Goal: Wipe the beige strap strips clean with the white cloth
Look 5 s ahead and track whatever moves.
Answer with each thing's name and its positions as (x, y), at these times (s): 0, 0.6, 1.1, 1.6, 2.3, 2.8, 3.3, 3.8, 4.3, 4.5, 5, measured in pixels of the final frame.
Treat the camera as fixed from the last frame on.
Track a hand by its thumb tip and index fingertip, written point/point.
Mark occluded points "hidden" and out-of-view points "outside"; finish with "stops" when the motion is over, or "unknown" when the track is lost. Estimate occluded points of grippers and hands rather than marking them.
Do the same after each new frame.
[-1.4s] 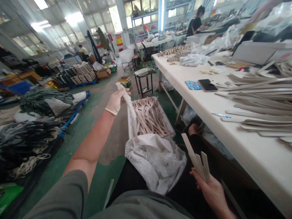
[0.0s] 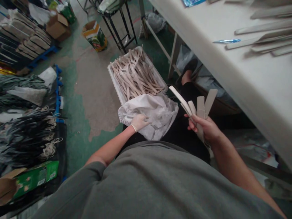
bunch of beige straps: (200, 116) (200, 117) (156, 123) (157, 125) (164, 92) (169, 80) (158, 113) (157, 135) (157, 133) (157, 132) (148, 128)
beige strap: hidden hidden hidden hidden hidden hidden hidden (139, 135) (138, 133) (139, 133) (130, 130)
clear plastic sleeve: hidden hidden hidden (143, 132) (147, 118) (148, 114) (66, 107) (112, 141) (121, 127) (122, 126) (110, 128)
left hand: (151, 122)/(149, 119) (147, 113)/(149, 113) (136, 136)/(143, 133) (137, 135)/(144, 131) (146, 137)/(147, 134) (143, 142)/(142, 142) (32, 114)/(35, 113) (117, 120)/(119, 124) (121, 121)/(124, 123) (121, 123)/(123, 123) (129, 131)/(133, 129)
right hand: (191, 115)/(185, 116) (190, 114)/(187, 118) (147, 124)/(144, 125) (145, 130)/(145, 129) (148, 94)/(151, 96) (155, 81)/(156, 83) (146, 117)/(149, 120) (149, 143)/(161, 150) (149, 141)/(160, 148) (150, 138)/(159, 146) (137, 132)/(143, 136)

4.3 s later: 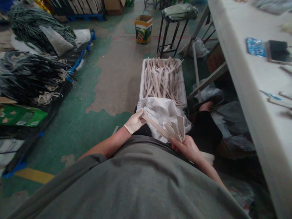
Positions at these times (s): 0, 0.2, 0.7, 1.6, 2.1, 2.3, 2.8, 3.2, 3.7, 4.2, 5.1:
bunch of beige straps: (179, 135) (178, 135) (169, 127) (166, 123) (163, 121) (175, 125) (169, 123) (173, 124) (171, 129) (246, 153) (235, 120)
beige strap: (157, 127) (158, 127) (152, 120) (146, 121) (152, 123) (155, 123) (158, 125) (160, 127) (159, 126) (159, 136) (185, 130)
clear plastic sleeve: (141, 114) (142, 114) (137, 109) (131, 114) (137, 113) (133, 113) (148, 119) (150, 120) (154, 126) (150, 129) (180, 133)
left hand: (144, 109)/(145, 112) (144, 111)/(144, 112) (155, 120)/(155, 120) (151, 120)/(149, 122) (151, 117)/(149, 121) (150, 116)/(147, 120) (156, 119)/(153, 122) (157, 120)/(152, 123) (159, 124)/(160, 125) (110, 92)/(111, 87) (183, 139)/(175, 142)
right hand: (169, 138)/(174, 148) (169, 136)/(173, 147) (158, 125)/(159, 132) (161, 127)/(165, 134) (160, 128)/(164, 134) (163, 129)/(168, 136) (163, 130)/(168, 135) (165, 132)/(170, 137) (162, 129)/(159, 128) (225, 151)/(220, 156) (208, 114)/(205, 116)

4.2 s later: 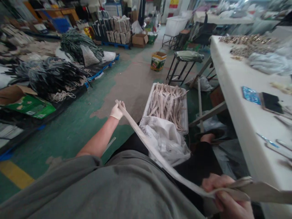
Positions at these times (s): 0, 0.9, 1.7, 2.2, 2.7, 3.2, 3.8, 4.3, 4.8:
bunch of beige straps: (237, 192) (228, 155) (235, 170) (212, 157) (208, 167) (206, 169) (183, 138) (180, 138) (182, 150)
beige strap: (156, 155) (181, 155) (177, 124) hidden hidden hidden hidden hidden hidden
clear plastic sleeve: (148, 146) (176, 157) (171, 120) hidden hidden hidden hidden hidden hidden
clear plastic sleeve: hidden hidden hidden hidden hidden hidden hidden (167, 145) (158, 140)
left hand: (119, 104)/(121, 100) (178, 164)/(171, 166) (166, 88)/(163, 93) (168, 121)/(166, 126) (178, 147)/(175, 145) (174, 138)/(176, 139) (163, 147)/(166, 144) (177, 151)/(172, 155) unknown
right hand: (217, 185)/(214, 191) (203, 144)/(201, 145) (217, 157)/(214, 164) (200, 150)/(196, 153) (199, 161)/(194, 163) (201, 160)/(195, 162) (170, 140)/(170, 135) (169, 138)/(170, 136) (175, 148)/(170, 156)

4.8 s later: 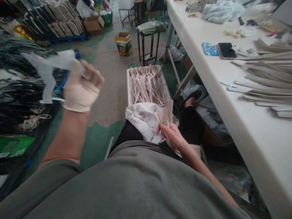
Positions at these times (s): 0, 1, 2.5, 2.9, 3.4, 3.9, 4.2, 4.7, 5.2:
bunch of beige straps: (166, 123) (153, 126) (150, 125) (147, 122) (151, 123) (153, 121) (153, 124) (152, 123) (152, 117)
beige strap: hidden (145, 124) (142, 124) (142, 124) (133, 121) (134, 121) (138, 123) (140, 124) (143, 121)
clear plastic sleeve: (143, 123) (130, 123) (132, 120) (126, 123) (114, 118) (107, 119) (119, 121) (127, 119) (133, 118)
right hand: (160, 123)/(158, 132) (149, 129)/(151, 134) (147, 129)/(149, 133) (145, 127)/(147, 132) (143, 125)/(147, 129) (143, 125)/(147, 128) (142, 126)/(146, 129) (145, 128)/(150, 132) (145, 125)/(149, 129)

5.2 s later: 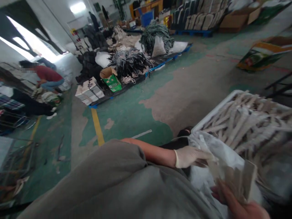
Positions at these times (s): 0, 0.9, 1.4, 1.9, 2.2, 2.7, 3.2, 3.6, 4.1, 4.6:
bunch of beige straps: (240, 186) outside outside outside hidden hidden outside outside outside (249, 199)
beige strap: (215, 170) (220, 184) (194, 194) outside outside (225, 207) outside hidden hidden hidden
clear plastic sleeve: (203, 152) (200, 163) (192, 186) outside outside (214, 191) outside hidden hidden hidden
left hand: (215, 158)/(214, 160) (207, 162)/(216, 176) (212, 126)/(219, 129) outside outside (232, 154)/(222, 154) outside (215, 170)/(199, 159) (219, 169)/(209, 170) (212, 200)/(205, 193)
right hand: (213, 177)/(212, 186) (239, 196)/(233, 191) outside outside outside outside outside outside outside (222, 180)/(225, 184)

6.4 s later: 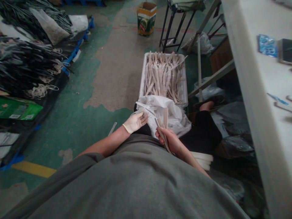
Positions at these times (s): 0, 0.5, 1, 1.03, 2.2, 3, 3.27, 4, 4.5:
bunch of beige straps: (164, 131) (164, 125) (161, 124) (161, 124) (158, 123) (169, 122) (168, 120) (168, 122) (167, 119)
beige strap: hidden hidden (155, 122) (155, 122) (152, 120) (150, 118) (152, 119) stops
clear plastic sleeve: (141, 113) (139, 114) (140, 113) (140, 113) (136, 116) (130, 106) (129, 106) (135, 109) (140, 109)
left hand: (144, 111)/(144, 112) (146, 115)/(145, 114) (149, 112)/(145, 114) (149, 112)/(145, 114) (152, 115)/(150, 116) (149, 115)/(147, 116) (147, 113)/(146, 114) (147, 112)/(145, 113) (150, 113)/(148, 114)
right hand: (159, 127)/(156, 134) (156, 128)/(158, 133) (156, 127)/(157, 130) (156, 127)/(157, 130) (156, 124)/(156, 118) (160, 125)/(163, 129) (158, 123)/(160, 127) (158, 124)/(160, 129) (158, 125)/(161, 129)

